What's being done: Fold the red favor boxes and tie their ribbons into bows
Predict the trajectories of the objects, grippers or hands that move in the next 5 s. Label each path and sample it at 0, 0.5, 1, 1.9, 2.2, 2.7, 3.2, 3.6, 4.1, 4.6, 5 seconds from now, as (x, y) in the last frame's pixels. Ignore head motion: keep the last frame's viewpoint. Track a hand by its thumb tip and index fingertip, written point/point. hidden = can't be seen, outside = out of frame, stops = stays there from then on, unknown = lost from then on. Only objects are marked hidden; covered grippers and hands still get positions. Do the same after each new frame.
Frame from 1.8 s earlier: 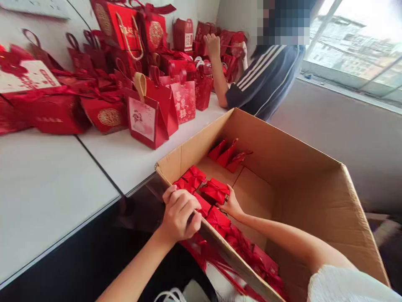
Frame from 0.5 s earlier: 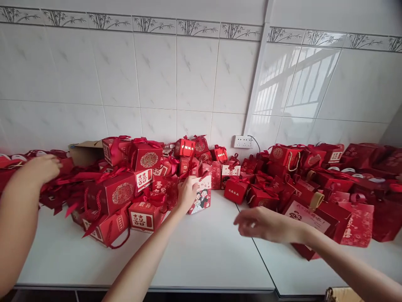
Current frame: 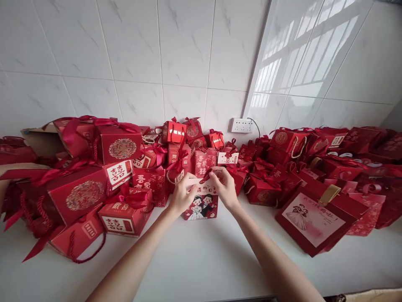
red favor bag with cartoon bride and groom: (201, 201) (205, 210) (205, 213) (205, 215) (205, 214) (219, 195) (220, 195) (210, 185) (213, 186) (211, 182) (214, 186)
left hand: (197, 184)/(197, 183) (205, 188)/(204, 186) (203, 192)/(209, 182) (204, 191)/(209, 181) (205, 192)/(207, 179) (207, 196)/(197, 174) (210, 209)/(206, 184) (189, 177)/(197, 179) (195, 184)/(198, 187) (206, 197)/(196, 178) (228, 251)/(242, 248)
right hand: (210, 173)/(210, 171) (212, 190)/(215, 180) (213, 194)/(209, 191) (211, 195)/(212, 189) (211, 192)/(211, 194) (232, 179)/(234, 177) (236, 177)/(235, 170) (227, 179)/(224, 184) (233, 175)/(225, 187) (229, 180)/(227, 182) (233, 179)/(229, 181)

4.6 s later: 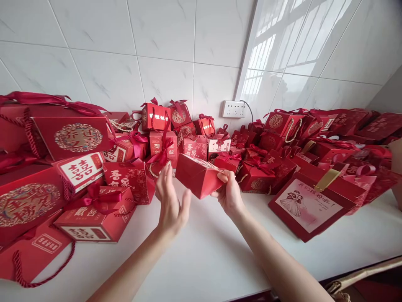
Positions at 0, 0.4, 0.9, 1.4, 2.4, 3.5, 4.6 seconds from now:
red favor bag with cartoon bride and groom: (200, 174) (203, 178) (199, 181) (210, 190) (207, 183) (218, 190) (197, 179)
left hand: (193, 194)/(182, 171) (220, 257)/(236, 252) (200, 196)/(187, 174) (193, 193)/(182, 172) (205, 206)/(206, 198) (207, 211)/(193, 187) (170, 182)/(174, 181)
right hand: (220, 171)/(218, 174) (224, 170)/(220, 172) (225, 173)/(225, 166) (229, 172)/(228, 163) (230, 165)/(222, 169) (226, 165)/(208, 171) (223, 174)/(214, 174)

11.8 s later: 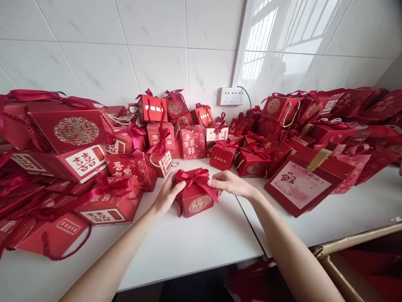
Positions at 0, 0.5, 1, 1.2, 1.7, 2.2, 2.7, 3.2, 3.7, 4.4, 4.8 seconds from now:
red box with gold emblem and ribbon: (196, 195) (195, 195) (193, 195) (190, 198) (184, 211) (161, 243) (177, 213) (180, 264) (181, 268) (188, 267) (187, 268)
left hand: (185, 179)/(185, 172) (175, 179)/(166, 198) (176, 189)/(171, 195) (153, 175)/(150, 178) (121, 129)/(126, 138) (88, 117)/(102, 137) (167, 199)/(157, 208) (159, 240)/(153, 255) (156, 249)/(137, 273) (153, 264)/(140, 278) (155, 252)/(143, 275)
right hand: (206, 178)/(214, 188) (209, 190)/(217, 211) (208, 199)/(215, 208) (226, 173)/(235, 185) (224, 123)/(217, 132) (206, 98)/(195, 126) (176, 195)/(194, 192) (190, 247)/(211, 244) (204, 240)/(218, 252) (215, 243)/(224, 247) (216, 236)/(226, 240)

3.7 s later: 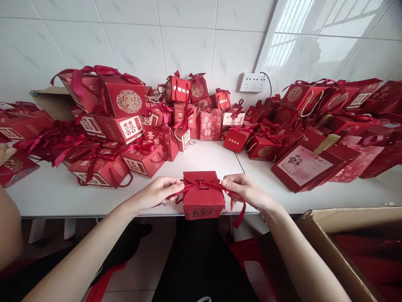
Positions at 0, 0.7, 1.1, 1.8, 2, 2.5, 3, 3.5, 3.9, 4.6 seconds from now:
red box with gold emblem and ribbon: (203, 195) (206, 199) (206, 198) (207, 203) (207, 203) (206, 204) (206, 204) stops
left hand: (186, 184)/(173, 196) (184, 192)/(173, 202) (185, 186)/(176, 199) (190, 183)/(181, 191) (188, 183)/(185, 188) (202, 173)/(208, 180) (202, 171)/(201, 171) (200, 185)/(194, 190) (203, 179)/(199, 182) (201, 171)/(194, 177)
right hand: (220, 181)/(227, 195) (226, 189)/(232, 196) (228, 182)/(234, 190) (204, 179)/(197, 179) (204, 179)/(198, 179) (203, 183)/(201, 185) (202, 182)/(211, 173) (203, 180)/(210, 178) (203, 178)/(207, 179) (203, 176)/(206, 180)

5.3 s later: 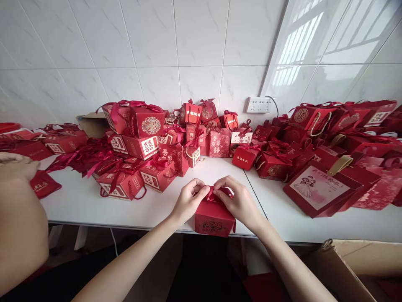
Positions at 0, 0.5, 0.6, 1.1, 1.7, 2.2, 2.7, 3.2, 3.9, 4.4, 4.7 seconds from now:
red box with gold emblem and ribbon: (214, 215) (212, 215) (212, 215) (214, 211) (214, 212) (214, 212) (216, 212) (216, 212) (219, 220) (223, 221) (223, 219)
left hand: (211, 186)/(205, 192) (209, 186)/(205, 192) (208, 186)/(203, 191) (203, 196)/(198, 202) (204, 196)/(195, 207) (205, 195)/(195, 206) (202, 198)/(193, 207) (199, 195)/(192, 203) (211, 202)/(214, 203) (216, 205)/(217, 207) (217, 204)/(219, 207)
right hand: (216, 191)/(215, 193) (215, 198)/(211, 199) (218, 197)/(214, 199) (233, 200)/(225, 201) (215, 202)/(232, 219) (219, 198)/(228, 212) (232, 196)/(238, 209) (230, 177)/(231, 183) (208, 189)/(205, 195) (225, 174)/(226, 180) (236, 186)/(238, 200)

